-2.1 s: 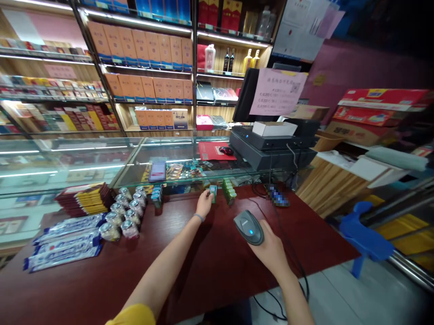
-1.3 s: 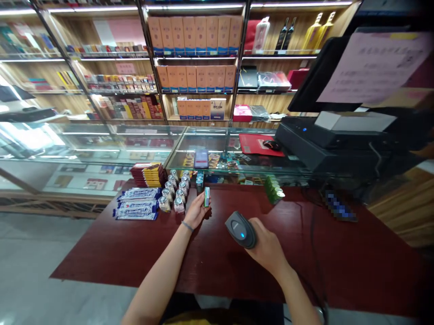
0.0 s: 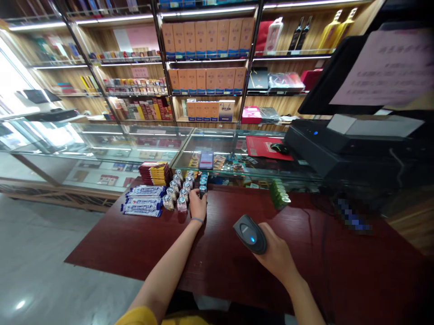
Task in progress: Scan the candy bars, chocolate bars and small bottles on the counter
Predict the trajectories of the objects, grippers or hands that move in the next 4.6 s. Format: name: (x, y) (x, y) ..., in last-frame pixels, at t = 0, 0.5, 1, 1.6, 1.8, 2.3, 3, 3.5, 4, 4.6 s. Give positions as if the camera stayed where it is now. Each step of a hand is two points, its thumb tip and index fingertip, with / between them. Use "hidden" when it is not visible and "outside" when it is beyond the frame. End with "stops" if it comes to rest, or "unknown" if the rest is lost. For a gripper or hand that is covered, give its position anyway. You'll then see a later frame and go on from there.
gray handheld barcode scanner: (250, 235) (255, 235) (288, 243) (326, 255) (323, 254) (304, 246) (249, 237) (257, 237) (272, 242) (272, 241)
small green candy pack: (284, 203) (284, 203) (284, 203) (285, 200) (284, 206) (240, 202) (221, 200) (219, 193) (218, 179) (217, 178)
left hand: (206, 194)/(200, 191) (207, 194)/(198, 186) (256, 204)/(253, 193) (282, 207)/(286, 198) (284, 209)/(287, 204) (239, 197)/(235, 190) (220, 195)/(222, 191) (225, 193)/(220, 187) (222, 179)/(217, 175) (221, 180)/(215, 175)
right hand: (255, 242)/(254, 234) (261, 243)/(259, 233) (293, 254)/(292, 242) (327, 265)/(330, 256) (326, 265)/(329, 255) (305, 255)/(307, 245) (257, 248)/(254, 237) (265, 248)/(261, 237) (278, 252)/(275, 240) (279, 251)/(275, 239)

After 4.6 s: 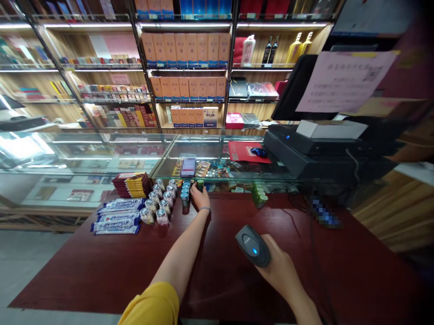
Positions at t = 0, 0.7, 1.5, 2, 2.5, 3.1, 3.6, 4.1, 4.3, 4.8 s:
gray handheld barcode scanner: (253, 246) (281, 250) (294, 254) (259, 242) (219, 245) (224, 244) (235, 242) (239, 241) stops
small green candy pack: (262, 200) (262, 200) (257, 203) (205, 206) (198, 207) (200, 203) (200, 193) (199, 188) stops
left hand: (204, 187)/(197, 182) (257, 210)/(255, 195) (258, 207)/(256, 201) (204, 202)/(205, 196) (197, 201)/(201, 199) (204, 204)/(200, 196) (205, 193)/(199, 189) (203, 189)/(197, 185) stops
right hand: (259, 255)/(255, 243) (284, 259)/(284, 250) (295, 262)/(295, 252) (263, 252)/(262, 243) (228, 253)/(225, 246) (232, 251)/(230, 244) (241, 249)/(240, 243) (246, 248)/(243, 239) stops

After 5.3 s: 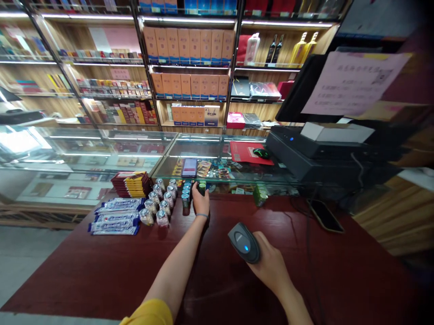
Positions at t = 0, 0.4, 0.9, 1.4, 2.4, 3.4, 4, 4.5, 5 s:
gray handheld barcode scanner: (244, 243) (268, 246) (304, 253) (302, 254) (223, 252) (235, 247) (245, 247) (250, 245) (286, 247)
small green candy pack: (262, 198) (262, 198) (262, 198) (261, 202) (204, 210) (201, 200) (201, 192) stops
left hand: (207, 189)/(198, 182) (228, 199)/(226, 190) (263, 207)/(263, 192) (262, 206)/(262, 201) (203, 204)/(204, 199) (204, 201)/(199, 194) (205, 193)/(198, 189) (210, 195)/(201, 185) (253, 201)/(251, 189)
right hand: (251, 252)/(249, 242) (271, 255)/(271, 245) (305, 263)/(308, 255) (304, 264)/(308, 257) (230, 261)/(228, 247) (243, 257)/(240, 245) (252, 256)/(250, 245) (256, 254)/(254, 245) (289, 257)/(290, 248)

